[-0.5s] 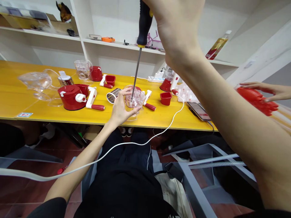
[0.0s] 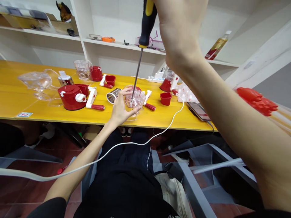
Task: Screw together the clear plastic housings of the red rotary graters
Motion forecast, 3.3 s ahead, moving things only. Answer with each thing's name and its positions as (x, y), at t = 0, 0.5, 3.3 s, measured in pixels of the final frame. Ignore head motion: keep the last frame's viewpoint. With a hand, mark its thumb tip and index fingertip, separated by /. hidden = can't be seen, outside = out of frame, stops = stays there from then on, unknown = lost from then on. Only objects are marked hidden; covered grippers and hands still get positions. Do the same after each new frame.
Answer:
right hand: outside/(156, 2) outside outside/(156, 0)

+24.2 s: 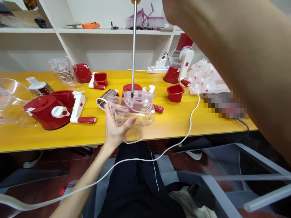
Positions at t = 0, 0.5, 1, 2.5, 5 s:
clear plastic grater housing: (133, 112) (132, 110) (139, 111) (153, 111) (151, 112)
left hand: (135, 119)/(120, 105) (137, 119)/(119, 100) (131, 120)/(114, 89) (150, 114)/(152, 77) (146, 115)/(152, 92)

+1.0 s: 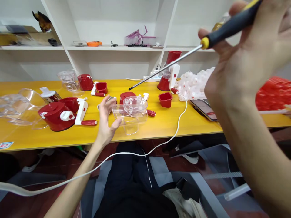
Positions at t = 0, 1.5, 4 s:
clear plastic grater housing: (130, 113) (142, 113) (140, 114)
left hand: (124, 119)/(112, 97) (139, 116)/(141, 88) (135, 116)/(140, 99)

